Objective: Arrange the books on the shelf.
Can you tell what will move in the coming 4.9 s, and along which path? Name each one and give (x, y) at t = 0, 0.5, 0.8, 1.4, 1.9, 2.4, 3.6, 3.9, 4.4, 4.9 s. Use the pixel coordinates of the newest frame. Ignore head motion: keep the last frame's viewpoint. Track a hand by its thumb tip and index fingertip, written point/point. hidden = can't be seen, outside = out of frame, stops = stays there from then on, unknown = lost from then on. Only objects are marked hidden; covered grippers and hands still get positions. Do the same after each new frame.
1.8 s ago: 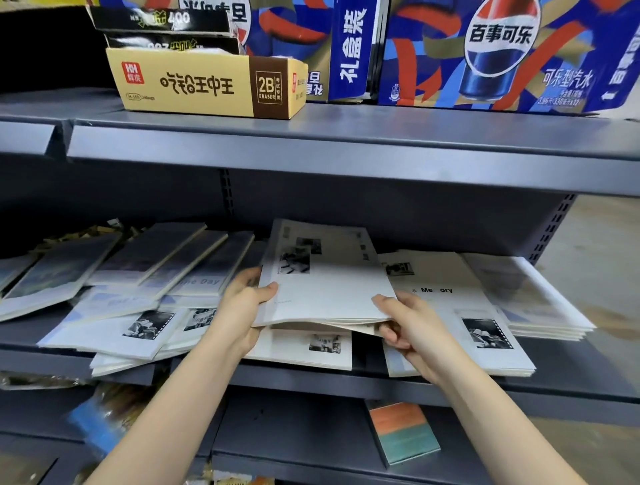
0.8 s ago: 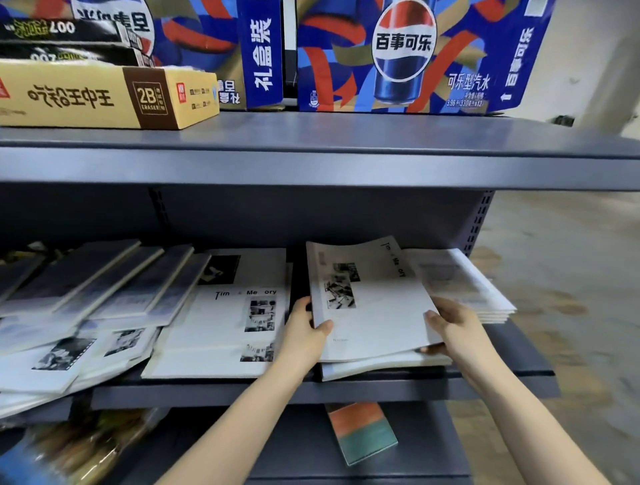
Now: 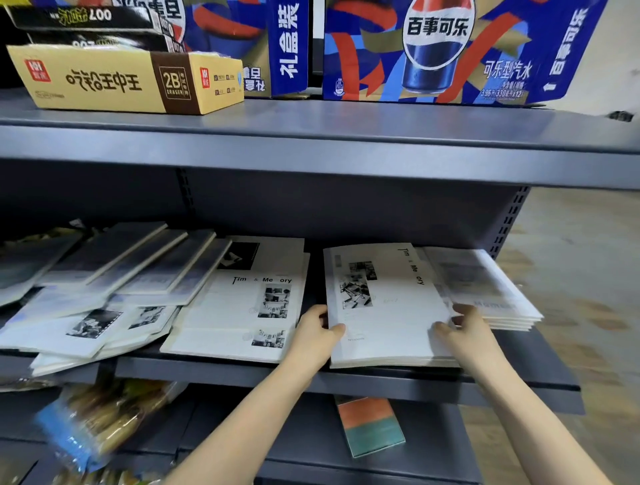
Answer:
white notebooks with sideways title: (385, 300) (398, 296) (398, 297) (399, 299) (399, 295) (399, 295) (394, 295) (388, 295) (375, 300) (286, 281)
white Time & Memory notebooks with film photo: (392, 363) (392, 363) (392, 363) (409, 352) (488, 335) (488, 335) (443, 341) (397, 344) (356, 356) (223, 319)
left hand: (341, 325)/(331, 305) (357, 317)/(343, 294) (358, 312)/(336, 300) (368, 316)/(353, 322) (432, 273)/(441, 258) (500, 312)/(491, 285) (354, 303)/(340, 280) (357, 309)/(337, 313) (344, 318)/(331, 322) (244, 289)/(230, 289)
right hand: (434, 324)/(450, 307) (451, 323)/(462, 327) (448, 323)/(454, 333) (525, 302)/(523, 319) (548, 306)/(539, 304) (530, 308)/(524, 300) (448, 321)/(447, 327) (434, 314)/(434, 321) (416, 327)/(413, 326) (325, 295)/(327, 299)

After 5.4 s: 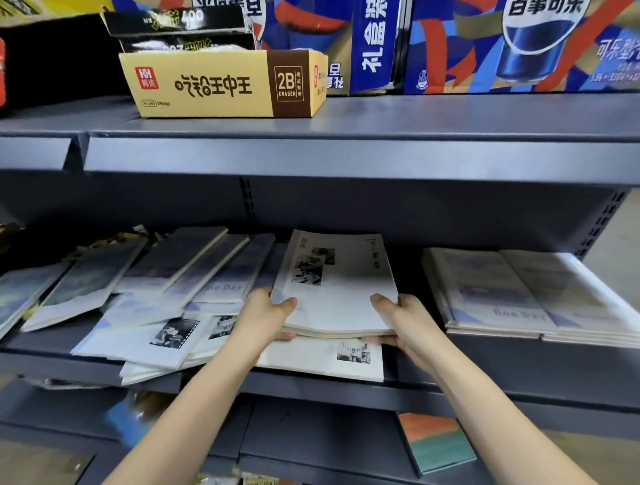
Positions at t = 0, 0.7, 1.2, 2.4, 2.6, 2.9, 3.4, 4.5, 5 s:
white notebooks with sideways title: (338, 280) (334, 280) (334, 274) (333, 278) (332, 277) (331, 278) (330, 273) (337, 262) (352, 280)
white Time & Memory notebook with photo collage: hidden hidden hidden hidden hidden hidden hidden (372, 306) (542, 291)
left hand: (294, 296)/(276, 285) (355, 353)/(348, 296) (355, 319)/(354, 288) (351, 347)/(348, 298) (352, 344)/(350, 296) (355, 341)/(355, 301) (338, 336)/(339, 291) (343, 282)/(318, 279) (366, 349)/(364, 304)
right hand: (371, 293)/(380, 300) (373, 295)/(371, 311) (397, 303)/(380, 305) (391, 312)/(382, 315) (387, 314)/(380, 315) (386, 309)/(383, 310) (387, 292)/(386, 295) (431, 306)/(422, 300) (630, 308)/outside

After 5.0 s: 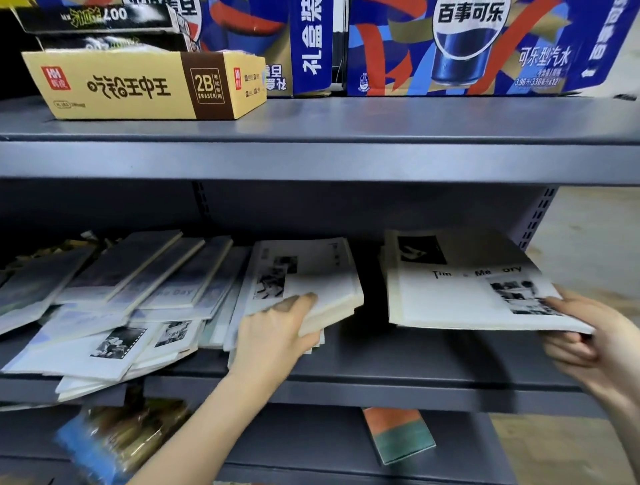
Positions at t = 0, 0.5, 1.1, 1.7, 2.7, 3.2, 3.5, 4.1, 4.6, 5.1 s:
white notebooks with sideways title: (300, 280) (299, 309) hidden hidden hidden hidden hidden hidden hidden hidden
white Time & Memory notebook with photo collage: (470, 282) (367, 278) (306, 292) (318, 295) (357, 270) (375, 277) (376, 287) (384, 287) stops
white notebooks with photo collage: (291, 361) (291, 361) (291, 361) (309, 371) hidden hidden hidden hidden hidden hidden
left hand: (314, 347)/(311, 303) (320, 377)/(323, 333) (240, 315)/(243, 316) (263, 287)/(258, 322) (309, 311)/(295, 278) (323, 330)/(306, 288) (338, 343)/(309, 293) (343, 286)/(320, 270) (361, 317)/(324, 283) (361, 328)/(321, 284)
right hand: (541, 295)/(557, 304) (423, 299)/(435, 296) (358, 306)/(361, 317) (359, 300)/(369, 312) (395, 288)/(400, 273) (410, 312)/(417, 287) (408, 323)/(424, 286) (420, 298)/(431, 272) (436, 298)/(426, 285) (424, 310)/(420, 283)

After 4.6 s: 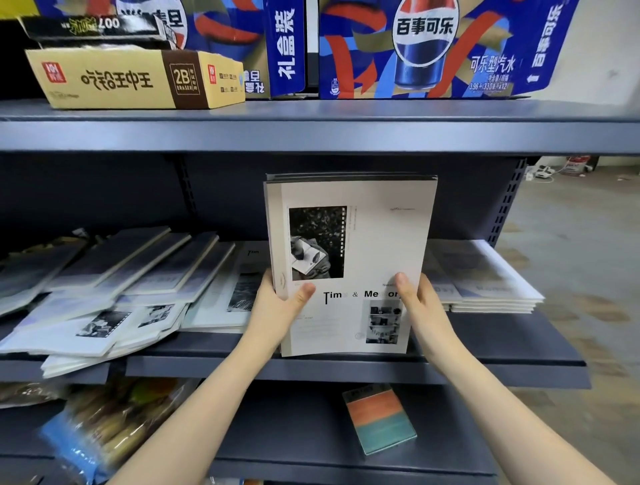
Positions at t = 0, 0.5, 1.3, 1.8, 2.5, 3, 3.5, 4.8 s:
white Time & Memory notebook with photo collage: (350, 266) (350, 267) (350, 264) (331, 254) (278, 273) (280, 270) (292, 265) (275, 262)
left hand: (322, 283)/(297, 264) (322, 293)/(295, 266) (327, 301)/(302, 275) (298, 269)/(289, 262) (257, 263)/(246, 285) (231, 269)/(229, 278) (214, 311)/(238, 297) (212, 273)/(214, 283)
right hand: (395, 271)/(391, 265) (383, 282)/(386, 265) (381, 286)/(380, 274) (365, 259)/(360, 258) (316, 275)/(316, 288) (319, 277)/(311, 287) (327, 270)/(323, 275) (299, 279)/(298, 283)

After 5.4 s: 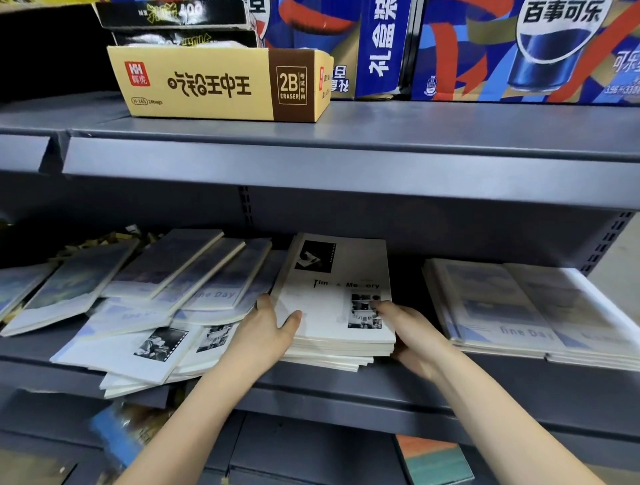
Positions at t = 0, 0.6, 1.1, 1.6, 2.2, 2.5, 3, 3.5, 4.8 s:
white Time & Memory notebook with photo collage: (335, 285) (333, 287) (330, 284) (329, 283) (367, 292) (377, 293) (371, 295) (359, 293) (355, 298)
pale green notebooks: (325, 364) (325, 364) (325, 364) (362, 353) (393, 373) (387, 382) (374, 379) (374, 370) (391, 355)
left hand: (297, 306)/(270, 296) (321, 337)/(312, 312) (326, 379)/(330, 312) (327, 378)/(331, 314) (373, 393)/(381, 328) (398, 396)/(393, 329) (293, 282)/(292, 289) (312, 281)/(313, 287) (321, 299)/(323, 308)
right hand: (368, 303)/(360, 310) (361, 310)/(357, 311) (372, 293)/(358, 298) (356, 308)/(361, 306) (403, 317)/(406, 314) (412, 323)/(416, 320) (408, 314)/(419, 314) (399, 305)/(394, 296) (403, 302)/(397, 298)

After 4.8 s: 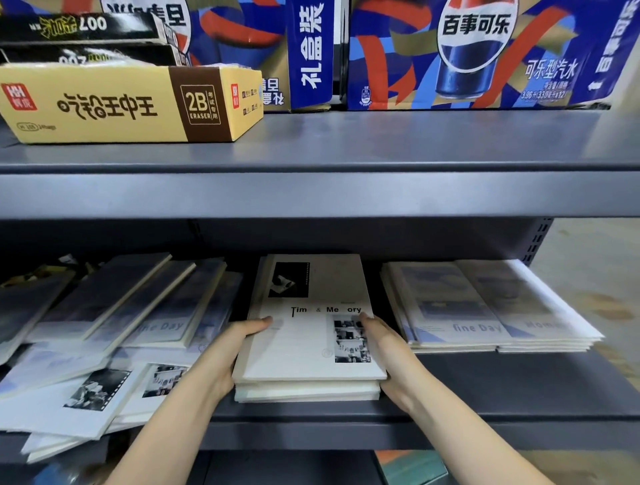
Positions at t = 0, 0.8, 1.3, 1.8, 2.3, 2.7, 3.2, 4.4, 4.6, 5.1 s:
white Time & Memory notebook with photo collage: (310, 313) (328, 319) (328, 321) (332, 325) (336, 342) (338, 343) (348, 363) (336, 297) stops
pale green notebooks: (308, 394) (326, 405) (329, 408) (332, 410) (337, 437) (337, 436) (350, 471) hidden hidden hidden
left hand: (274, 318)/(279, 327) (298, 328)/(285, 332) (274, 326)/(263, 338) (291, 335)/(268, 340) (284, 355)/(256, 373) (283, 346)/(279, 375) (304, 380)/(310, 396) (289, 349)/(292, 313) (292, 342)/(291, 302) (300, 324)/(296, 300)
right hand: (357, 313)/(354, 308) (375, 333)/(382, 329) (384, 332)/(379, 332) (378, 344)/(373, 344) (386, 362)/(384, 356) (389, 369)/(388, 380) (404, 393)/(405, 397) (389, 320)/(379, 293) (386, 319)/(379, 286) (383, 321)/(376, 282)

